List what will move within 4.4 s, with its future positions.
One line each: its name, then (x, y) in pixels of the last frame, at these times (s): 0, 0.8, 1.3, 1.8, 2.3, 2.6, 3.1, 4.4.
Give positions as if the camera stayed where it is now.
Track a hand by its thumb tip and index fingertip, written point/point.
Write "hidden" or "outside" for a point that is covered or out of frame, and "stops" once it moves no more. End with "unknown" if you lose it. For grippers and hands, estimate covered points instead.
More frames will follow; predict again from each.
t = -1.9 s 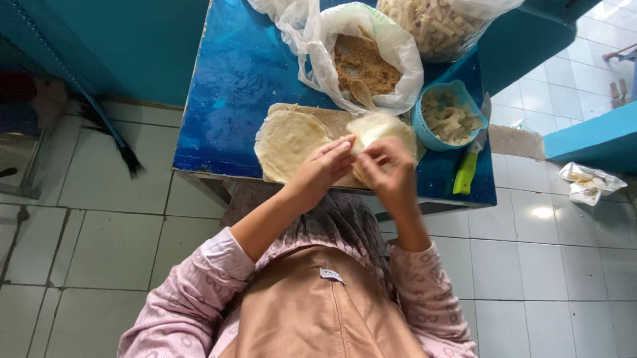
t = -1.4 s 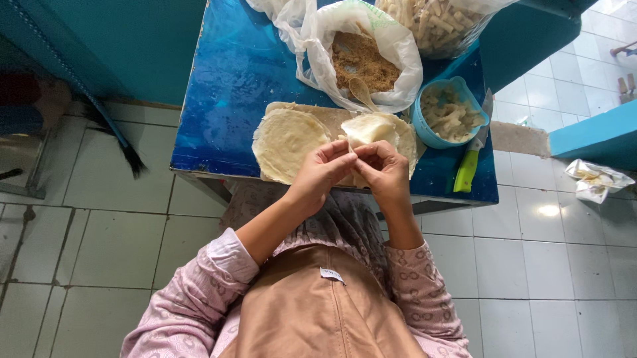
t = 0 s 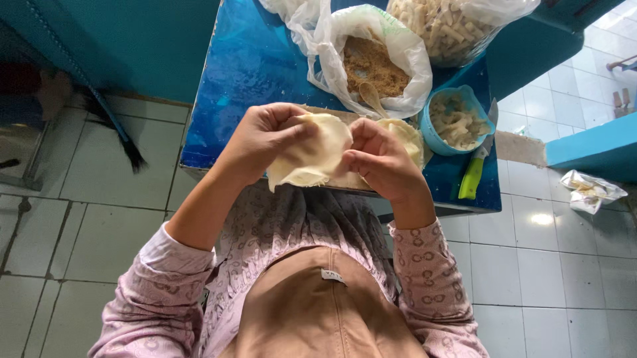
thin round pastry wrapper: (311, 151) (294, 141) (291, 146) (304, 131) (304, 131) (304, 131) (304, 131) hidden
thin round pastry wrapper: (403, 139) (403, 139) (403, 139) (388, 148) (339, 171) (322, 156) (323, 166) (303, 144)
left hand: (310, 127)/(315, 126) (281, 161)/(286, 157) (250, 165)/(270, 158) (289, 196)/(303, 187) (322, 162)/(329, 160) (312, 155)/(312, 144) (301, 171)/(293, 147) (269, 173)/(272, 169)
right hand: (350, 152)/(346, 138) (325, 172)/(322, 166) (310, 185)/(308, 179) (389, 158)/(394, 149) (353, 156)/(351, 148) (325, 181)/(330, 166) (361, 157)/(352, 157) (306, 180)/(310, 176)

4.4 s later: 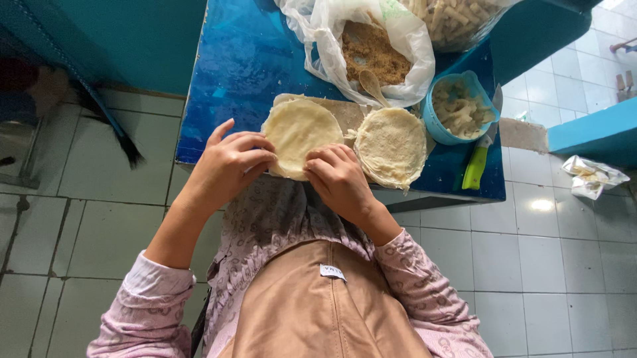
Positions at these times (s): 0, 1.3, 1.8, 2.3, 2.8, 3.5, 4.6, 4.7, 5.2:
thin round pastry wrapper: (391, 145) (395, 137) (388, 137) (390, 136) (388, 141) (461, 98) (380, 147) (374, 145) (374, 150)
left hand: (268, 166)/(271, 162) (348, 186)/(359, 172) (347, 191)/(363, 171) (351, 189)/(366, 165) (350, 191)/(365, 166) (356, 187)/(366, 164) (355, 149)/(368, 162) (363, 162)/(368, 165) (355, 155)/(361, 148)
right hand: (306, 173)/(310, 169) (367, 165)/(370, 158) (389, 141)/(390, 142) (373, 162)/(375, 151) (386, 148)/(385, 145) (512, 82)/(511, 73) (372, 168)/(372, 166) (379, 166)/(377, 163) (377, 159)/(374, 159)

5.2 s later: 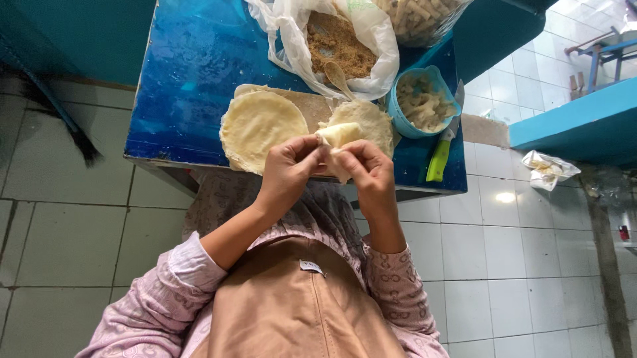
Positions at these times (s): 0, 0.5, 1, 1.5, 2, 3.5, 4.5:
thin round pastry wrapper: (338, 142) (344, 152) (343, 135) (401, 139) (483, 137) (268, 133) (262, 131)
thin round pastry wrapper: hidden hidden hidden (323, 111) (373, 140) stops
left hand: (323, 149)/(330, 142) (321, 157)/(327, 147) (286, 129)/(292, 122) (277, 100)/(286, 92) (365, 111)/(366, 106) (240, 109)/(235, 97) (179, 110)/(168, 100)
right hand: (345, 153)/(342, 153) (367, 140)/(364, 140) (393, 141)/(390, 136) (454, 149)/(448, 143) (504, 141)/(507, 136) (298, 113)/(299, 110) (254, 159)/(252, 154)

